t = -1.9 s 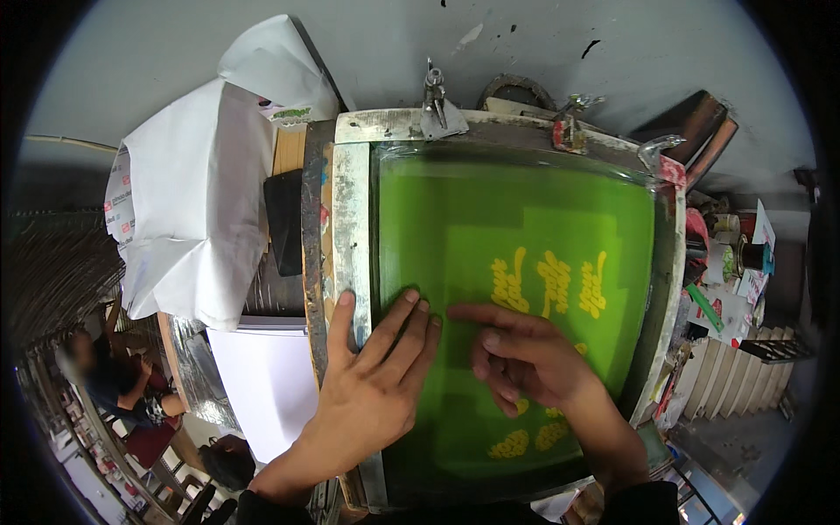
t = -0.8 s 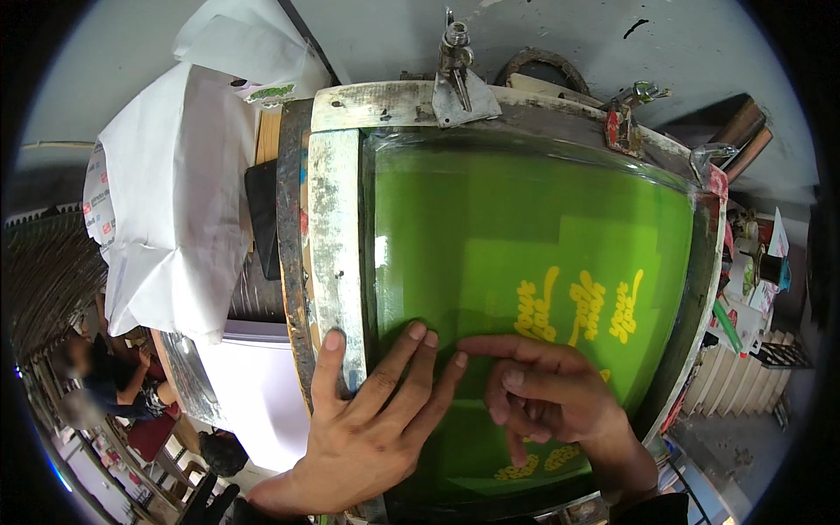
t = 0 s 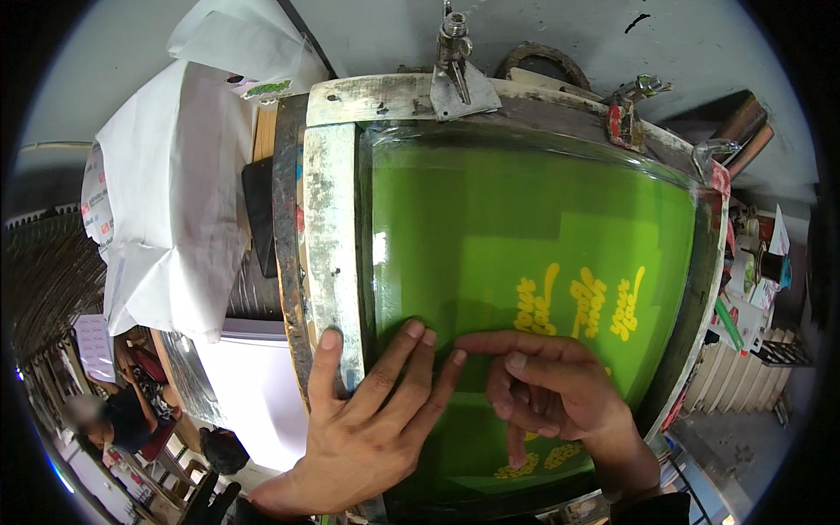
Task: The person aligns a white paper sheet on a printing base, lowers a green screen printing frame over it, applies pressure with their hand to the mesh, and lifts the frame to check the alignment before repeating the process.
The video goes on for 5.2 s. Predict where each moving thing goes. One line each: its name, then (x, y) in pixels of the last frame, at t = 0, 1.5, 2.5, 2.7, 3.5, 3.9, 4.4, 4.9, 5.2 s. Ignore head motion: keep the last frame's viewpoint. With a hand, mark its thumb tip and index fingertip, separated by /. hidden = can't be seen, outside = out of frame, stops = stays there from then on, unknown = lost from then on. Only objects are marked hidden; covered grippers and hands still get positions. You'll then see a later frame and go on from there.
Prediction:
left hand: (415, 407)/(446, 363) (421, 407)/(450, 364) (419, 400)/(448, 356) (417, 400)/(449, 355) (469, 356)/(465, 294) (476, 343)/(458, 262) (468, 327)/(457, 254) (447, 312)/(448, 250) unknown
right hand: (515, 355)/(464, 343) (522, 354)/(468, 344) (517, 342)/(465, 340) (515, 340)/(464, 336) (609, 453)/(615, 440) (582, 456)/(584, 450) (580, 456)/(581, 452) (579, 459)/(580, 459) (579, 460)/(579, 459)

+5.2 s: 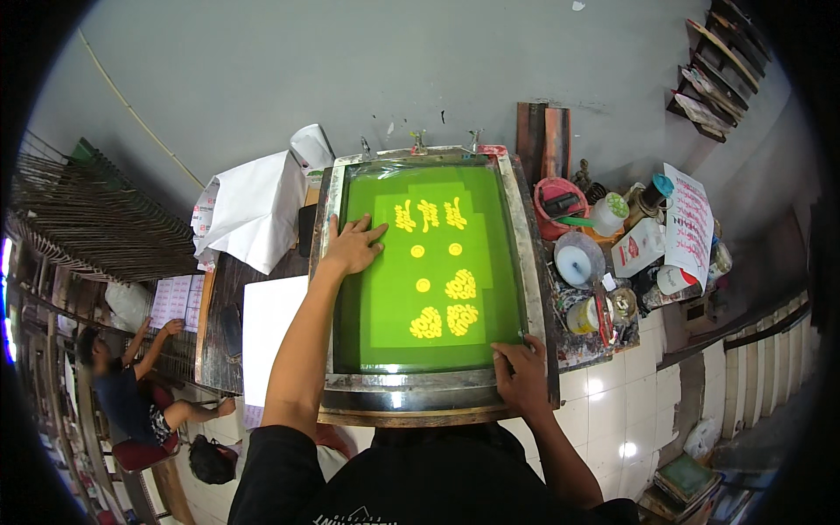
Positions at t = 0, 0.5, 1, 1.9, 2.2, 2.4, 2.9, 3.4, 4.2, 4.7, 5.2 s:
green screen printing frame: (425, 260) (425, 260) (425, 260) (425, 260) (425, 260) (425, 260) (425, 260) (425, 261) (409, 53) (415, 51) (420, 50)
right hand: (500, 356)/(496, 348) (500, 355)/(496, 347) (499, 357)/(496, 350) (469, 393)/(479, 363) (464, 376)/(486, 343) (473, 352)/(496, 316) (474, 350)/(493, 319) (472, 393)/(478, 365) outside unknown

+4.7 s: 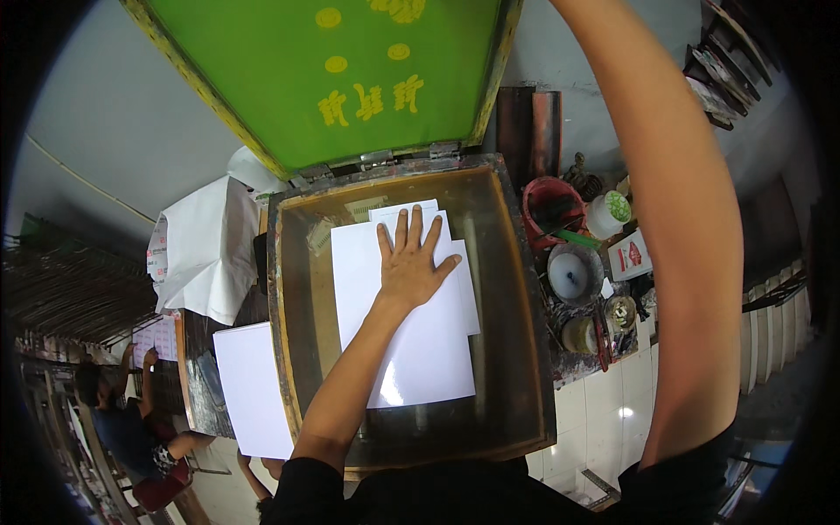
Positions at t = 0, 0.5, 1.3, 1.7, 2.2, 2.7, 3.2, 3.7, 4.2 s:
left hand: (458, 258)/(435, 218) (457, 261)/(439, 222) (441, 254)/(437, 222) (440, 249)/(434, 219) (436, 253)/(433, 229) (330, 323)/(348, 347) (340, 371)/(356, 377) (423, 340)/(419, 316) (428, 257)/(421, 239)

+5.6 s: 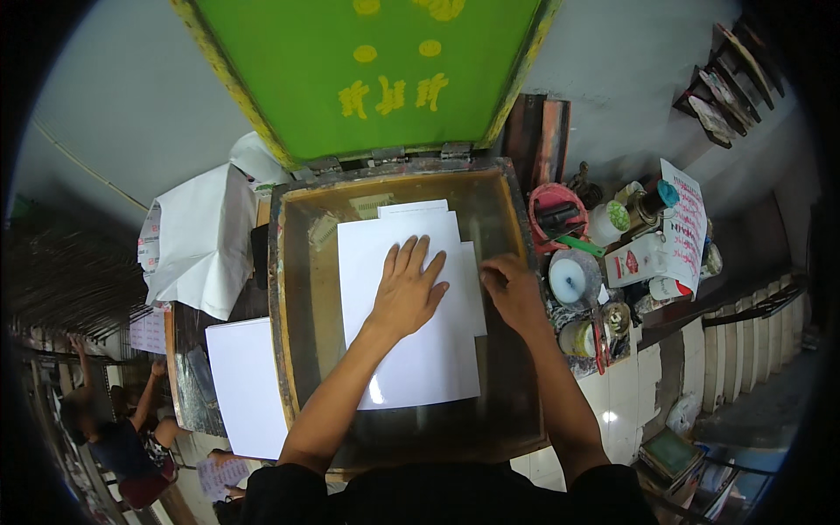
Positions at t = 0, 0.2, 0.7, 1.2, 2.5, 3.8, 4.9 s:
short white paper guide strip: (412, 207) (412, 207) (412, 207) (412, 207) (388, 222) (396, 218) (413, 197)
left hand: (444, 286)/(440, 254) (448, 276)/(447, 243) (448, 274)/(440, 234) (449, 276)/(438, 233) (447, 281)/(439, 238) stops
right hand: (488, 275)/(487, 264) (483, 272)/(484, 265) (469, 252)/(486, 253) (473, 244)/(483, 244) (388, 218)/(373, 218) (381, 212)/(377, 213) (427, 209)/(409, 185)

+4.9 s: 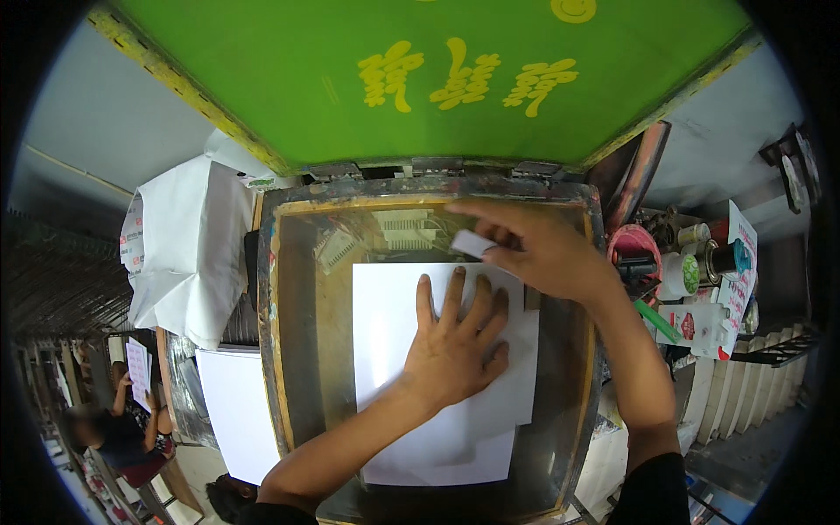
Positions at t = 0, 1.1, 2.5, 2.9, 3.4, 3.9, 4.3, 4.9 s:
short white paper guide strip: (478, 247) (433, 257) (449, 256) (451, 256) (453, 255) (455, 254) (455, 255) (417, 255)
right hand: (491, 258)/(469, 218) (444, 249)/(448, 242) (478, 251)/(481, 243) (488, 252)/(487, 242) (495, 253)/(497, 243) (499, 255)/(506, 242) (497, 261)/(505, 245) (433, 256)/(435, 251)

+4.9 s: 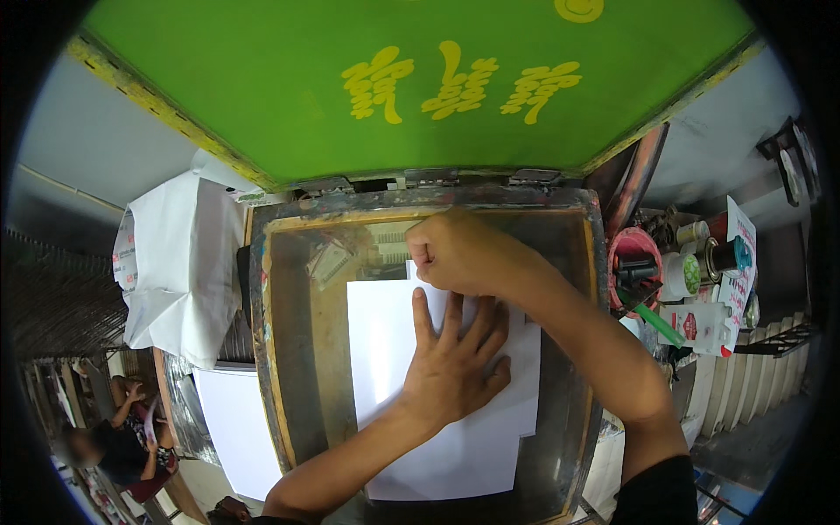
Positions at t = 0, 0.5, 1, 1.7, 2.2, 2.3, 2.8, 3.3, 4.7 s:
short white paper guide strip: (412, 269) (453, 266) (451, 266) (446, 267) (429, 269) (411, 270) (447, 272) (460, 265) (460, 265)
left hand: (503, 364)/(500, 309) (504, 363)/(503, 309) (500, 363)/(498, 310) (497, 364)/(496, 310) (500, 360)/(497, 306) (501, 359)/(497, 306) (506, 359)/(498, 305) (498, 352)/(495, 297) outside/(421, 523)
right hand: (429, 269)/(430, 264) (484, 268)/(491, 253) (493, 269)/(495, 254) (503, 269)/(498, 251) (463, 269)/(457, 259) (442, 271)/(443, 260) (411, 273)/(442, 257) (560, 267)/(559, 300) (569, 388)/(584, 368)

